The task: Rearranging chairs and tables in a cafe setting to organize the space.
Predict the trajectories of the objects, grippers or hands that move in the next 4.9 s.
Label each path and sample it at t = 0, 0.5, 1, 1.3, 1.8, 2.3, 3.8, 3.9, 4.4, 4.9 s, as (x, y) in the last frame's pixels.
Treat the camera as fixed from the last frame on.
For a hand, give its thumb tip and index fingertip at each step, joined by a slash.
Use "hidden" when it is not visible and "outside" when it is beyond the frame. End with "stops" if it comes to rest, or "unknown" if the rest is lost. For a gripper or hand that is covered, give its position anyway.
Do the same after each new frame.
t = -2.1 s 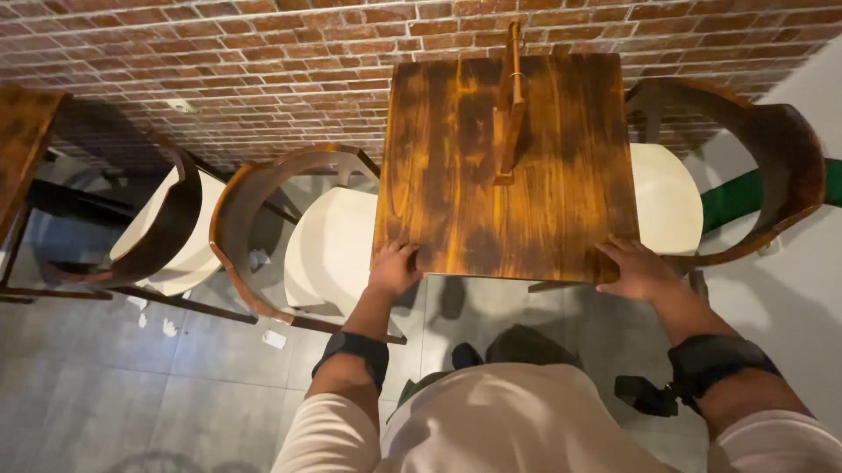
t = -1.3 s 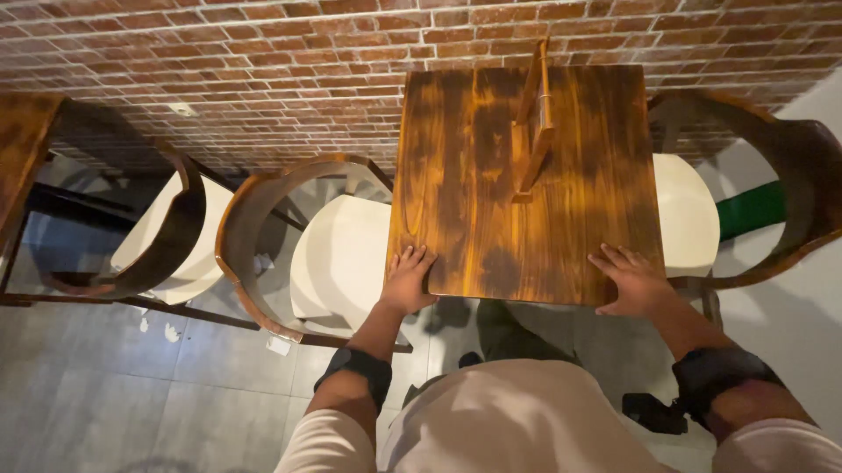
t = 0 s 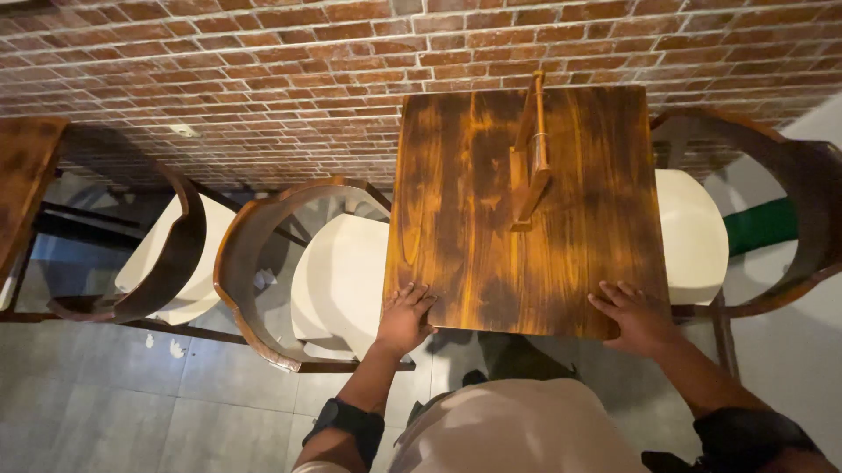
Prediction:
square wooden table with menu stand: (525, 210) (522, 207) (527, 212) (525, 212) (520, 208) (496, 212) stops
left hand: (434, 333)/(434, 297) (430, 331)/(434, 298) (433, 332)/(436, 298) (431, 333)/(434, 299) (435, 347)/(430, 303) (460, 374)/(455, 342) (303, 316)/(316, 298) (294, 319)/(307, 301) (246, 331)/(259, 310) (248, 264)/(263, 245)
right hand: (607, 346)/(591, 296) (607, 342)/(590, 293) (609, 350)/(592, 299) (606, 352)/(592, 300) (612, 343)/(598, 293) (653, 396)/(649, 360) (449, 472)/(472, 452) outside/(464, 461) outside outside

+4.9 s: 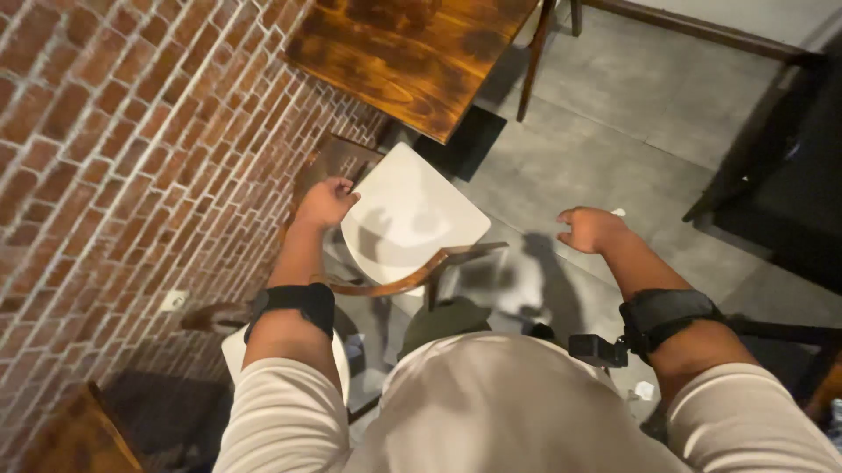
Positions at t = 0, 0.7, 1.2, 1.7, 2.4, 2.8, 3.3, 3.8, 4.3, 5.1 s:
curved-back wooden chair with cream seat: (401, 221) (401, 221) (418, 203) (423, 205) (430, 195) (431, 191) (428, 178) (426, 175) (422, 168) (423, 166)
left hand: (358, 197)/(347, 185) (317, 193)/(311, 180) (339, 209)/(320, 188) (337, 212)/(322, 195) (339, 202)/(328, 193) (338, 196)/(325, 180) (335, 188)/(325, 177) (340, 181)/(325, 174) (341, 166)/(329, 163) (351, 163)/(331, 162)
right hand: (561, 238)/(561, 220) (507, 251)/(502, 223) (499, 257)/(491, 230) (491, 252)/(489, 249) (498, 243)/(481, 238) (492, 233)/(488, 234) (493, 206)/(488, 205) (496, 183)/(486, 189) (493, 168)/(490, 169) (499, 173)/(479, 154)

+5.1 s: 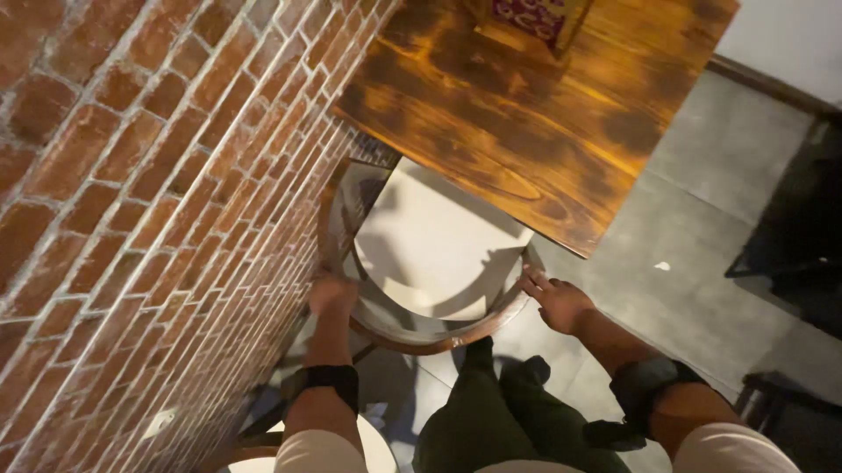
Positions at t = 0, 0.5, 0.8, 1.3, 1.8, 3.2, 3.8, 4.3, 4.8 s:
curved-back wooden chair with cream seat: (428, 252) (457, 229) stops
left hand: (352, 282)/(323, 275) (403, 338)/(387, 322) (499, 370)/(483, 347) (637, 431)/(626, 405) (726, 440)/(715, 416) outside outside outside outside
right hand: (548, 310)/(520, 282) (680, 381)/(671, 352) outside/(811, 456) outside outside outside outside outside outside

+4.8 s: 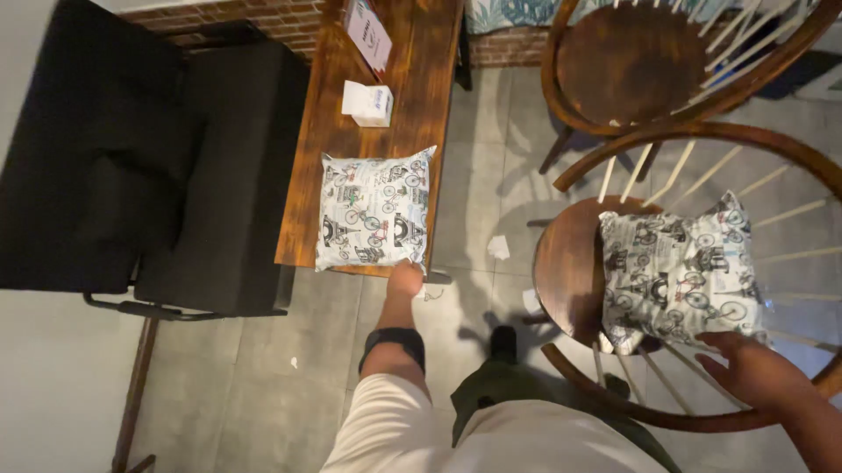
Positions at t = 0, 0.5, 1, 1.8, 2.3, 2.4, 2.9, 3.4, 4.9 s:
white bicycle-print cushion: (375, 210) (434, 264) (585, 403) outside outside outside outside outside outside
left hand: (416, 262)/(412, 267) (429, 299)/(429, 299) (525, 403)/(535, 393) outside outside outside outside outside outside
right hand: (704, 363)/(701, 335) (738, 288)/(722, 264) (737, 354)/(712, 331) (799, 450)/(776, 418) outside outside outside outside outside

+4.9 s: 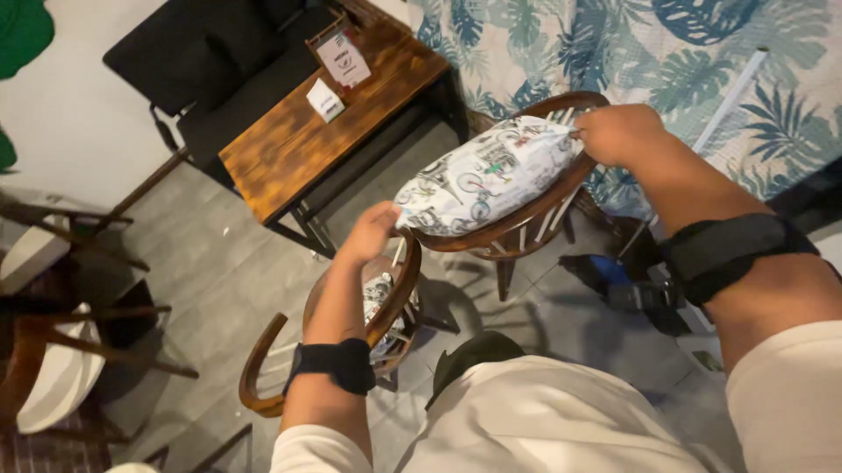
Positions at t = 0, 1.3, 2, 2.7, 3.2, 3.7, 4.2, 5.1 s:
white bicycle-print cushion: (487, 177) (514, 176) (512, 172) (511, 182) (511, 182) (511, 182) hidden hidden
left hand: (396, 209)/(404, 219) (465, 209)/(464, 216) (484, 219)/(477, 209) (501, 296)/(481, 289) (492, 384)/(473, 378) outside outside outside
right hand: (590, 139)/(587, 138) (579, 127)/(574, 128) (572, 130)/(564, 136) (579, 146)/(575, 142) (546, 219)/(524, 199) (488, 273)/(470, 262) (435, 345)/(419, 341) (344, 419)/(331, 419)

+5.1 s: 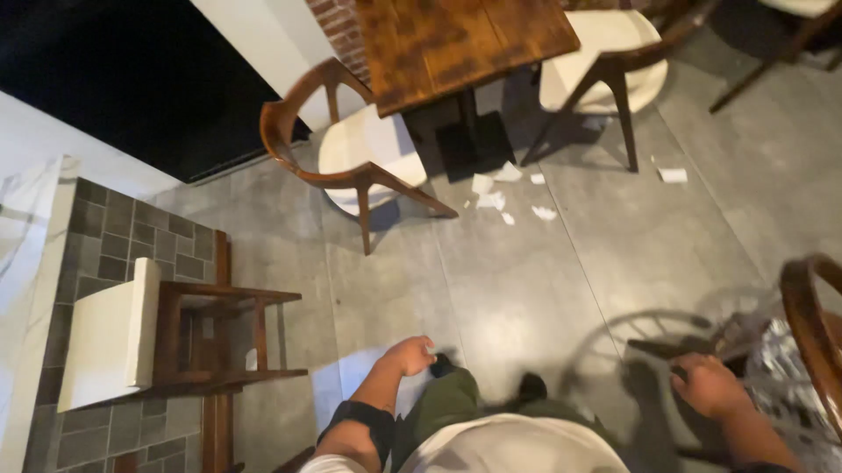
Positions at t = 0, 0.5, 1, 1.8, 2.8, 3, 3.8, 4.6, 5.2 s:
curved-back wooden chair with cream seat: (358, 155) (358, 155) (358, 155) (358, 155) (358, 155) (358, 155) (468, 126) (457, 138) (439, 147)
left hand: (434, 360)/(430, 345) (388, 290)/(388, 283) (335, 196)/(337, 188) (315, 114)/(320, 111) (368, 63)/(373, 60) (386, 59)/(390, 56) (441, 49)/(444, 41) (433, 55)/(433, 57) (419, 63)/(421, 66)
right hand: (671, 377)/(674, 360) (596, 265)/(598, 253) (525, 211)/(528, 202) (460, 138)/(463, 135) (430, 148)/(440, 147) (458, 140)/(470, 142) (479, 128)/(495, 140) (469, 148)/(481, 158) (461, 155)/(474, 165)

